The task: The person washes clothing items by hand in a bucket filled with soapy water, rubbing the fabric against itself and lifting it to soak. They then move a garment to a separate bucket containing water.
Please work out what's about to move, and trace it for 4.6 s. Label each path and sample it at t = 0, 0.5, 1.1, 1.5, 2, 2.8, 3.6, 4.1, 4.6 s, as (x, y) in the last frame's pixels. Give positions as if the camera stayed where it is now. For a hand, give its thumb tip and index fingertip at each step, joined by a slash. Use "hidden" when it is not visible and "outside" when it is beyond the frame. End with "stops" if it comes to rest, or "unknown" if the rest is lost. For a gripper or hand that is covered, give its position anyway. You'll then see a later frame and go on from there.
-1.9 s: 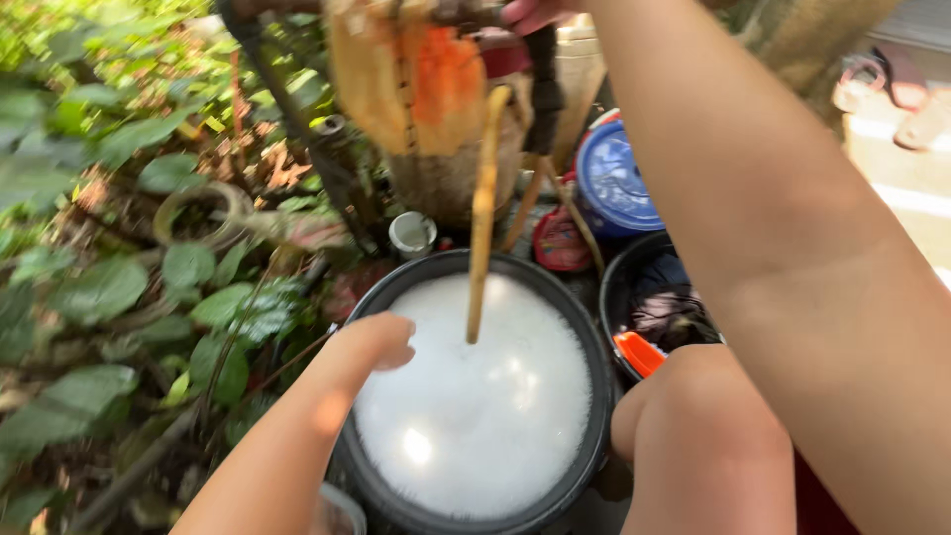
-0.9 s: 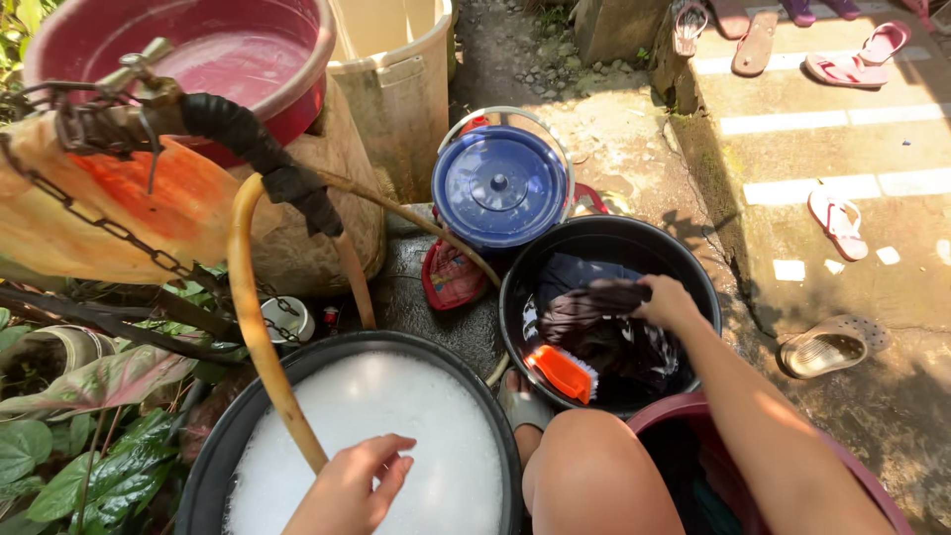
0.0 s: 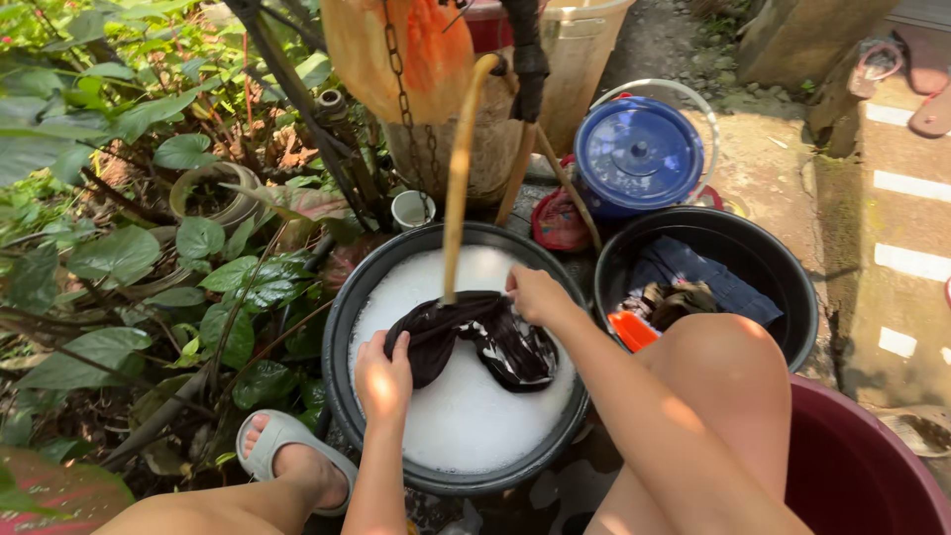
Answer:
dark garment with white print: (473, 336) (456, 356) (498, 378) (492, 378) (470, 344) (447, 342) (451, 380) (460, 377) (470, 357)
left hand: (405, 335)/(394, 335) (426, 421)/(422, 374) (470, 432)/(466, 409) (434, 377)/(430, 369) (373, 274)/(403, 254) (452, 430)/(437, 404) (418, 337)/(446, 341) (406, 343)/(400, 342) (426, 416)/(430, 401)
right hand: (508, 294)/(511, 278) (489, 388)/(474, 350) (470, 440)/(468, 423) (477, 350)/(465, 345) (494, 258)/(496, 273) (472, 408)/(470, 388) (468, 404)/(472, 361) (497, 328)/(508, 323) (483, 469)/(483, 449)

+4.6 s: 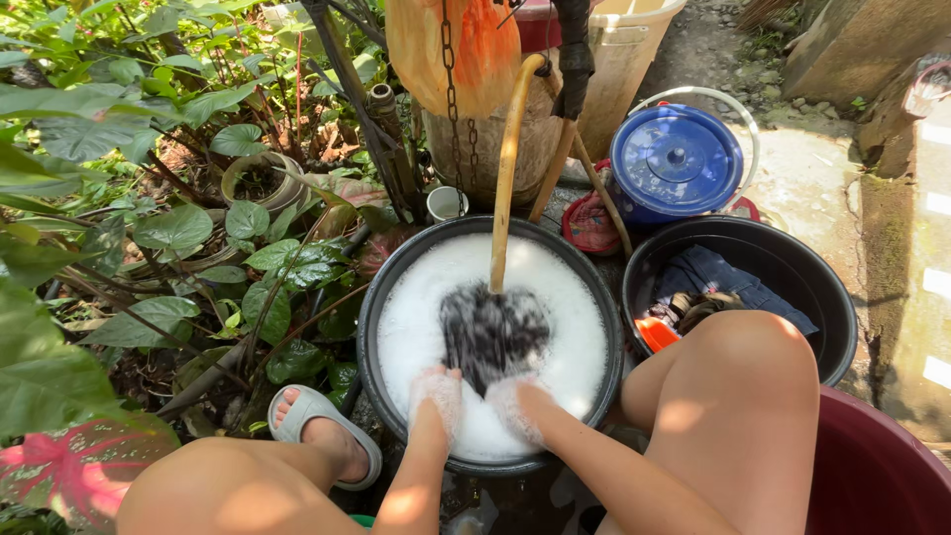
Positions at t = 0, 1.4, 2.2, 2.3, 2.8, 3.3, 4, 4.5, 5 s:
dark garment with white print: (493, 336) (509, 172) (461, 334) (464, 336) (462, 340) (485, 350) (482, 346) (473, 350) (477, 359)
left hand: (449, 388)/(453, 376) (321, 77)/(324, 82) (423, 355)/(430, 352) (429, 357)/(435, 353) (444, 331)/(457, 325) (485, 340)/(492, 332) (475, 348)/(506, 339) (446, 318)/(453, 322) (481, 344)/(504, 345)
right hand: (499, 438)/(499, 421) (600, 86)/(589, 94) (523, 392)/(512, 387) (502, 402)/(495, 406) (464, 358)/(454, 355) (490, 326)/(498, 318) (485, 334)/(494, 335) (481, 392)/(476, 339) (476, 346)/(490, 339)

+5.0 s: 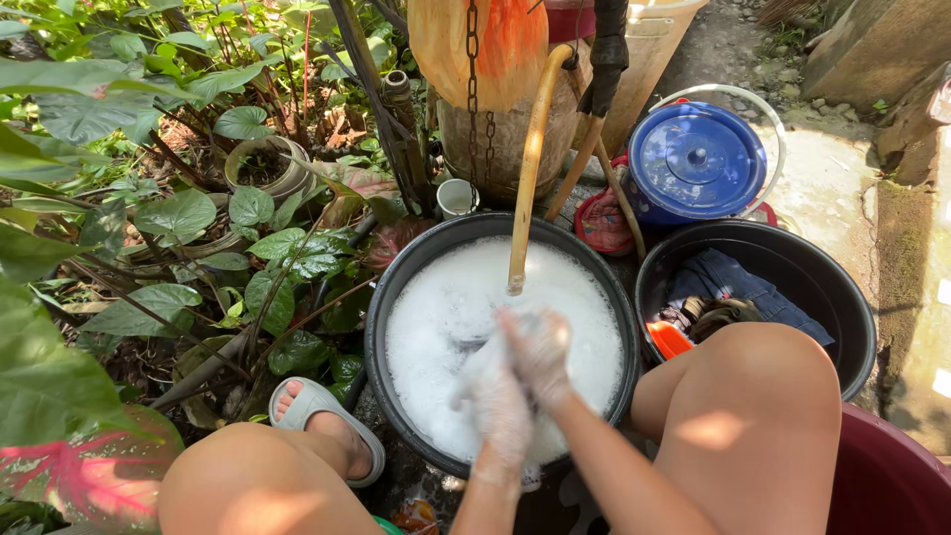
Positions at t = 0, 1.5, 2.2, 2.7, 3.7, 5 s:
dark garment with white print: (490, 357) (470, 335) (473, 339) (466, 360) (468, 340) (498, 361)
left hand: (496, 342)/(519, 344) (445, 277)/(460, 277) (503, 330)/(497, 320) (472, 419)/(447, 408) (495, 330)/(506, 330) (452, 323)/(476, 324)
right hand: (489, 343)/(503, 336) (494, 343)/(497, 321) (486, 349)/(482, 318) (507, 436)/(501, 422) (472, 354)/(474, 348) (497, 330)/(510, 306)

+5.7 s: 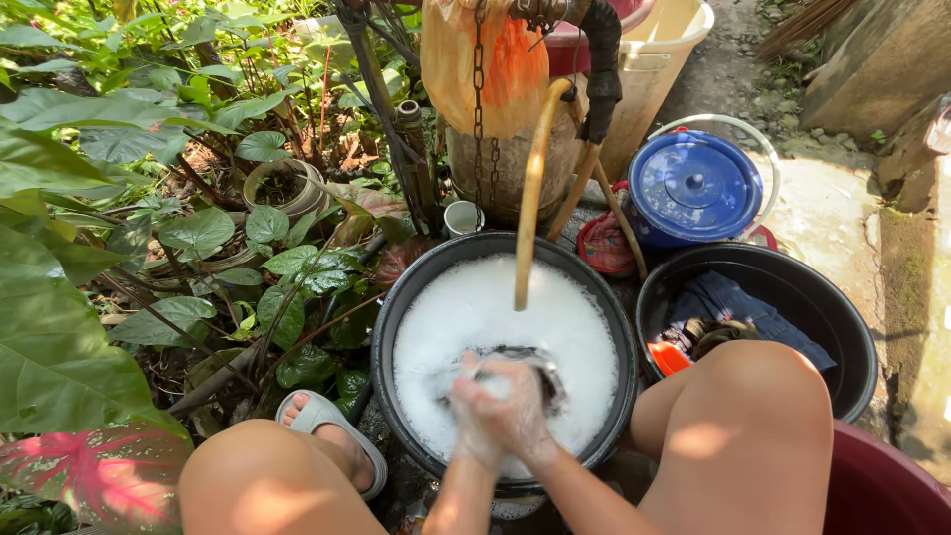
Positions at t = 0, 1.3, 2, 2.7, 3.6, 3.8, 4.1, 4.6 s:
dark garment with white print: (517, 380) (506, 384) (550, 208) (505, 356) (481, 359) (490, 358) (482, 400) (500, 364)
left hand: (477, 355)/(499, 358) (463, 350)/(496, 364) (415, 174)/(414, 148) (430, 411)/(430, 409) (511, 374)/(518, 370) (513, 366)/(517, 362) (438, 336)/(442, 334) (488, 366)/(504, 367)
right hand: (471, 380)/(478, 374) (515, 376)/(512, 364) (809, 31)/outside (539, 414)/(526, 415) (511, 352)/(519, 340) (478, 398)/(482, 384) (491, 421)/(491, 413) (508, 336)/(509, 344)

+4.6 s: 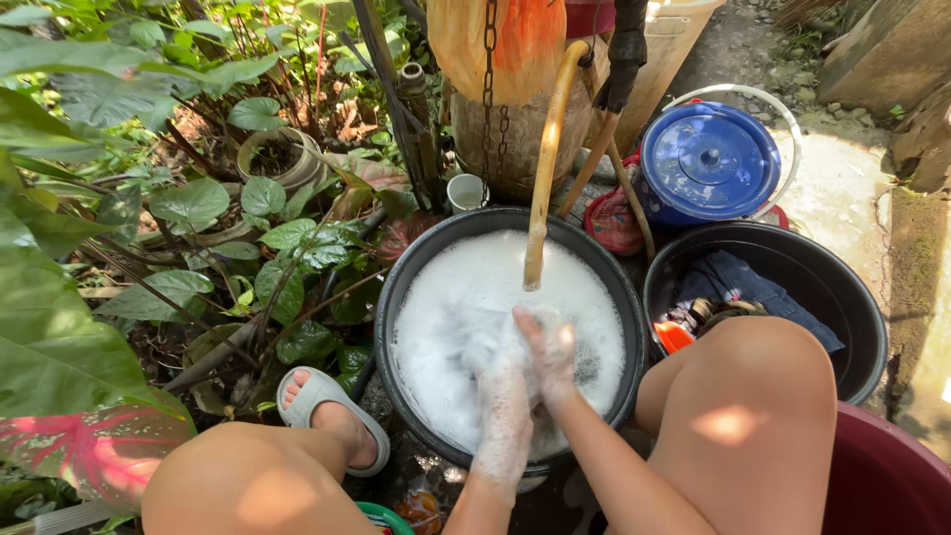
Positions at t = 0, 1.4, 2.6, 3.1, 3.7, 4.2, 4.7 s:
dark garment with white print: (505, 349) (504, 331) (481, 332) (481, 335) (495, 338) (496, 328) (514, 346)
left hand: (493, 352)/(509, 353) (493, 384)/(500, 369) (485, 331)/(504, 333) (445, 308)/(447, 300) (499, 356)/(500, 355) (490, 330)/(508, 334) (499, 353)/(486, 369)
right hand: (514, 321)/(515, 329) (519, 319)/(512, 324) (498, 338)/(490, 330) (574, 319)/(547, 318) (496, 354)/(488, 325) (464, 356)/(473, 336) (587, 285)/(593, 296)

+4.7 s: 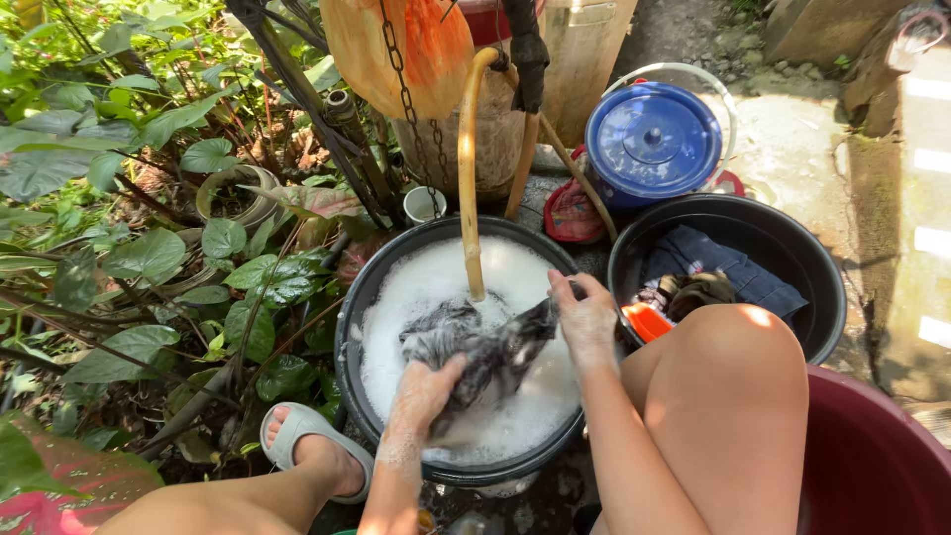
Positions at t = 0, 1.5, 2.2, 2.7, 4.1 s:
dark garment with white print: (483, 354) (458, 353) (477, 351) (464, 343) (500, 347)
left hand: (468, 362)/(460, 380) (387, 326)/(421, 320) (485, 358)/(500, 352) (463, 332)/(482, 335) (437, 412)/(435, 417)
right hand: (547, 284)/(555, 293) (466, 356)/(482, 332) (463, 369)/(471, 367) (484, 372)/(485, 334) (519, 415)/(506, 416)

